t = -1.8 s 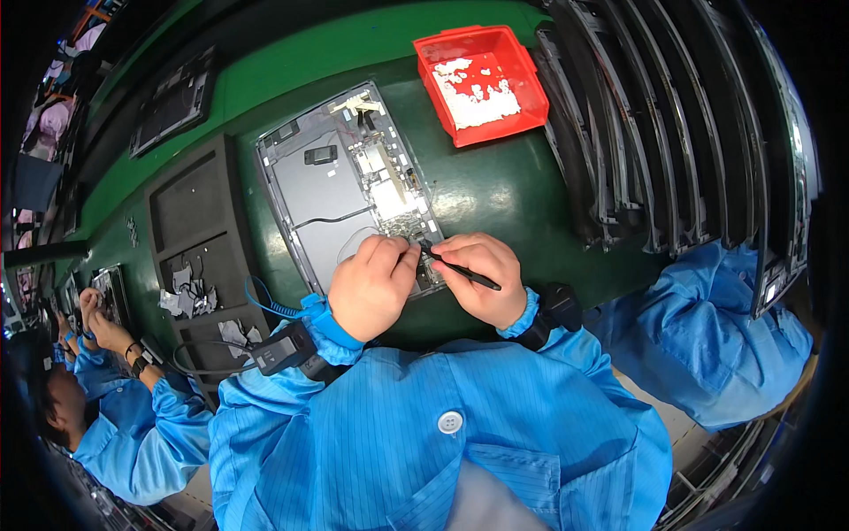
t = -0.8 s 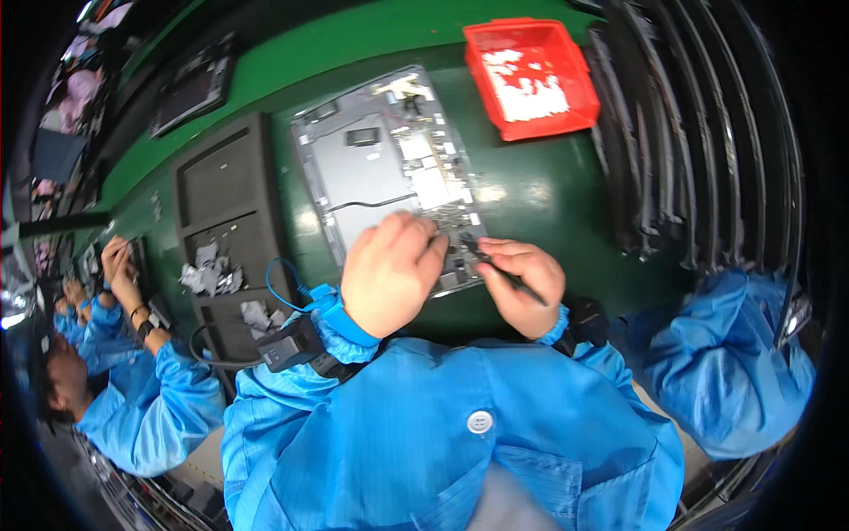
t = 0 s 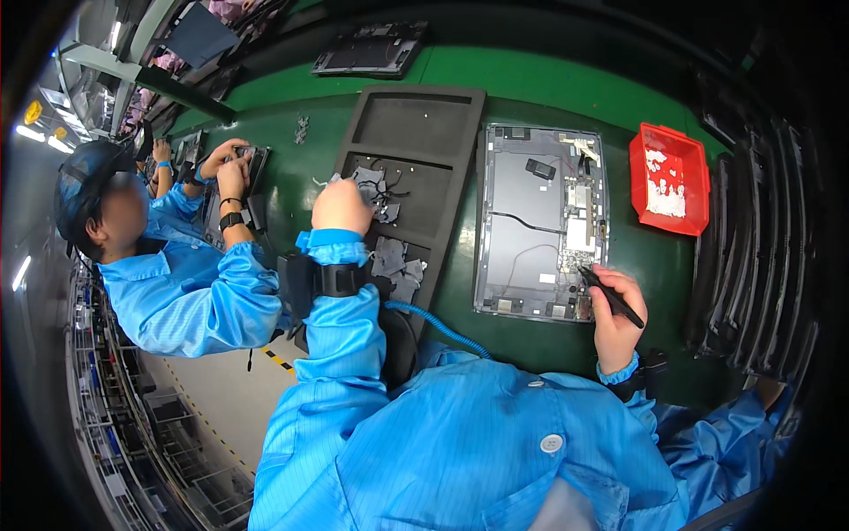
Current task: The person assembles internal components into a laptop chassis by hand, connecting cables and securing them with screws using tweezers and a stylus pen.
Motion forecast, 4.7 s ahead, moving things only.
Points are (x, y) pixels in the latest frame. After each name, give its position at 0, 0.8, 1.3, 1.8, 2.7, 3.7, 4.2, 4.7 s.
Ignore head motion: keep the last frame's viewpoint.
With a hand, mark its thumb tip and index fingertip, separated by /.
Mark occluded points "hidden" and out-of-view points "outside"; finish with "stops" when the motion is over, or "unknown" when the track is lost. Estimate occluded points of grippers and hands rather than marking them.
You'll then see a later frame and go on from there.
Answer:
black tweezers: (613, 297) (620, 290) (489, 227) (511, 234) (479, 211) (574, 279) (625, 249) (612, 232)
small grey module with cable: hidden (359, 192) (398, 220) (403, 228) (420, 231) (508, 237) (564, 134) (563, 144)
small grey module with cable: hidden hidden (455, 230) (481, 264) (485, 242) (419, 112) stops
left hand: (370, 204)/(357, 194) (356, 194)/(361, 182) (400, 216)/(411, 204) (404, 242)/(413, 211) (416, 241)/(428, 218) (509, 286)/(533, 232) (575, 151)/(574, 140) (573, 162)/(570, 137)
right hand: (592, 290)/(602, 280) (601, 281)/(609, 270) (466, 238)/(475, 210) (477, 241)/(473, 218) (465, 232)/(472, 221) (545, 248)/(549, 234) (601, 236)/(614, 230) (591, 219)/(610, 219)

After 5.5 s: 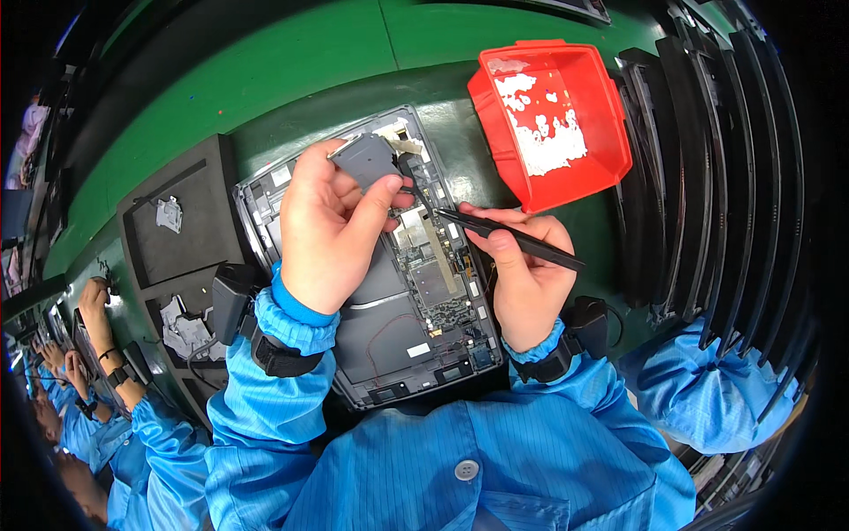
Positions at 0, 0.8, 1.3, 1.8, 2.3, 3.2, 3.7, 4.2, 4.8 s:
black tweezers: (511, 238) (513, 242) (515, 239) (505, 252) (504, 248) (496, 256) (493, 259) (487, 265) (477, 272)
small grey module with cable: (366, 161) (385, 162) (385, 162) (381, 162) (385, 168) (386, 168) (383, 170) (385, 167) (379, 169)
left hand: (390, 182)/(367, 142) (405, 181)/(377, 153) (404, 180)/(376, 151) (393, 182)/(364, 142) (398, 186)/(383, 146) (407, 187)/(387, 147) (390, 188)/(378, 147) (406, 184)/(385, 148) (402, 186)/(381, 149)
right hand: (485, 234)/(505, 234) (480, 231)/(500, 235) (481, 231)/(500, 232) (468, 234)/(489, 240) (464, 239)/(494, 234) (458, 242)/(487, 247) (457, 241)/(484, 252) (452, 244)/(486, 254) (442, 250)/(474, 256)

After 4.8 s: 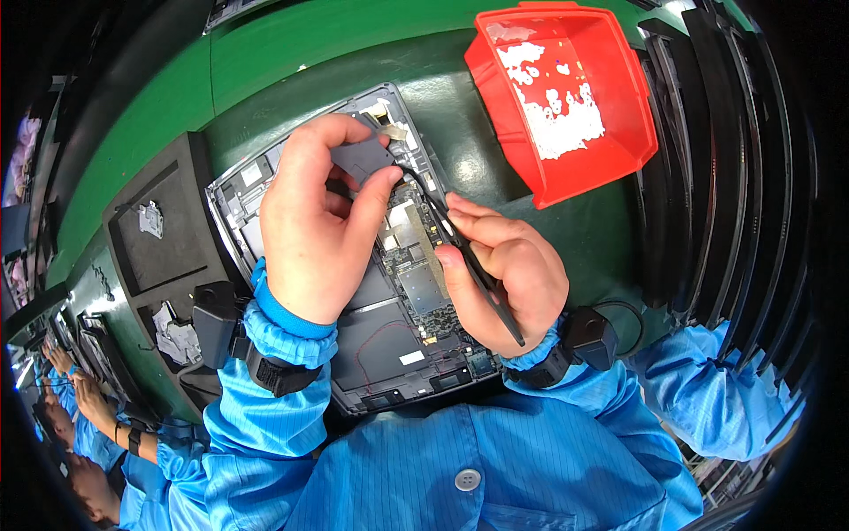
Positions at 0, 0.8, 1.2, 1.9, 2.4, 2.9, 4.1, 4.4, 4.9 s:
black tweezers: (478, 272) (479, 270) (487, 257) (507, 293) (579, 300) (574, 276) (536, 207) (533, 210) (530, 219)
open grey laptop chassis: (365, 259) (365, 259) (365, 259) (369, 282) (249, 191) (147, 97) (34, 282) stops
open grey laptop chassis: (248, 7) (248, 7) (248, 7) (248, 7) (248, 7) (248, 7) (341, 229) (394, 244) (396, 245)
left hand: (392, 174)/(364, 135) (399, 192)/(363, 130) (400, 193)/(364, 120) (317, 333)/(257, 288) (150, 203)/(169, 197) (162, 136)/(161, 147) (270, 56)/(266, 71) (356, 68)/(319, 66) outside
right hand: (438, 247)/(474, 255) (442, 247)/(477, 255) (450, 242)/(489, 246) (478, 288)/(478, 258) (596, 297)/(559, 260) (549, 255)/(554, 223) (516, 183)/(536, 177) (514, 184)/(531, 183) (507, 195)/(522, 189)

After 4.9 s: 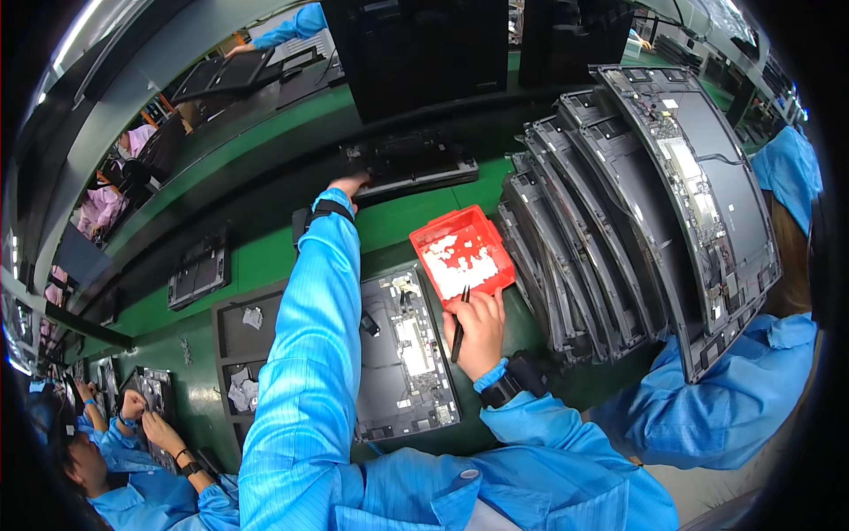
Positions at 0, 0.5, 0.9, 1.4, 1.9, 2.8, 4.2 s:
black tweezers: (460, 327) (462, 322) (467, 317) (471, 404) (466, 409) (481, 282) (481, 416)
open grey laptop chassis: (409, 163) (329, 226) (393, 362) stops
left hand: (366, 181)/(361, 182) (262, 198)/(264, 202) (354, 303)/(339, 294) (430, 406)/(431, 393) (432, 405)/(434, 398) (432, 405)/(438, 398) (427, 417)/(435, 407)
right hand: (446, 316)/(451, 310) (453, 309)/(456, 303) (456, 302)/(457, 293) (449, 397)/(454, 391) (449, 401)/(452, 397) (464, 278)/(474, 272) (463, 413)/(468, 407)

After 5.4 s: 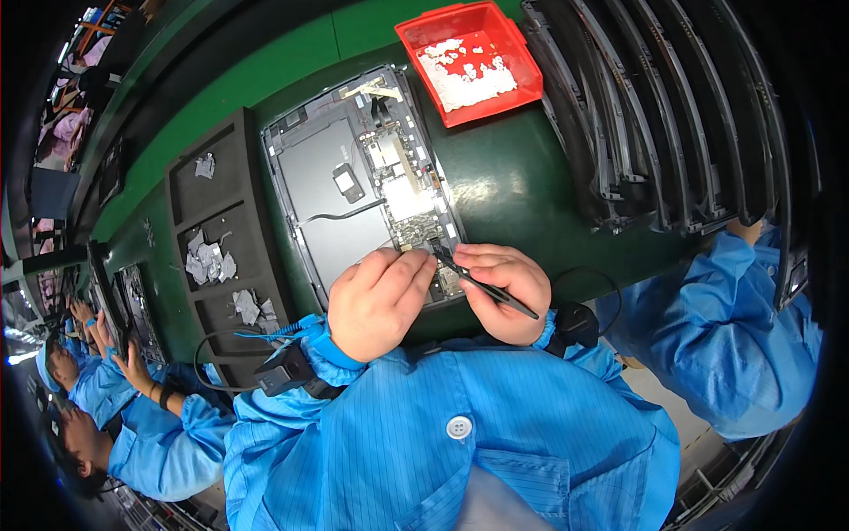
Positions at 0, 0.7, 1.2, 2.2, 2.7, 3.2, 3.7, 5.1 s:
black tweezers: (491, 288) (500, 254) (503, 235) (483, 162) (448, 180) (462, 174) (467, 156) (475, 164)
small grey module with cable: (204, 166) (204, 166) (203, 171) (327, 96) (338, 94) (340, 98) (346, 98) (358, 100)
left hand: (411, 292)/(431, 259) (290, 214)/(299, 188) (204, 175)/(196, 174) (341, 100)/(331, 103) (350, 105)/(350, 87) (351, 110)/(343, 87) (359, 112)/(347, 90) (374, 119)/(353, 105)
right hand: (462, 279)/(477, 272) (476, 257)/(485, 240) (475, 244)/(479, 226) (445, 167)/(455, 145) (423, 172)/(434, 153) (430, 173)/(448, 153) (443, 166)/(456, 148) (444, 161)/(457, 153)

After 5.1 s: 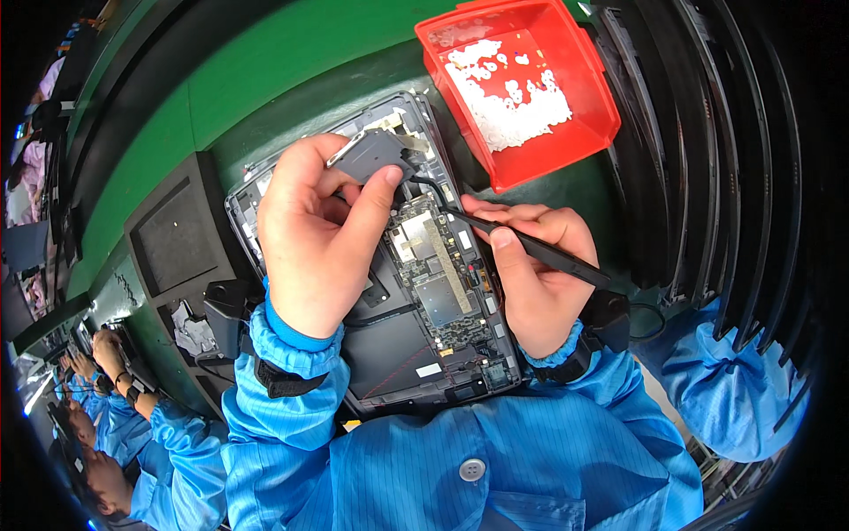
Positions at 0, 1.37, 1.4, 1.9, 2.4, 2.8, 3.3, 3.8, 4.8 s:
black tweezers: (533, 247) (512, 261) (519, 257) (515, 276) (570, 249) (561, 215) (625, 307) (501, 308) (488, 334)
open grey laptop chassis: (385, 263) (385, 263) (385, 263) (387, 291) (279, 230) (211, 59) (53, 305) stops
small grey module with cable: (370, 155) (386, 141) (385, 140) (390, 143) hidden hidden hidden hidden hidden
left hand: (393, 175)/(359, 153) (408, 200)/(350, 118) (406, 200)/(346, 116) (292, 296)/(253, 251) (145, 169)/(176, 152) (185, 87)/(189, 84) (453, 310)/(469, 300) (442, 308)/(454, 296) (449, 312)/(449, 302)
right hand: (492, 236)/(512, 230) (475, 244)/(500, 241) (480, 242)/(503, 235) (476, 278)/(492, 255) (545, 240)/(556, 219) (535, 203)/(550, 186) (576, 280)/(567, 276) (480, 308)/(484, 302) (471, 317)/(481, 316)

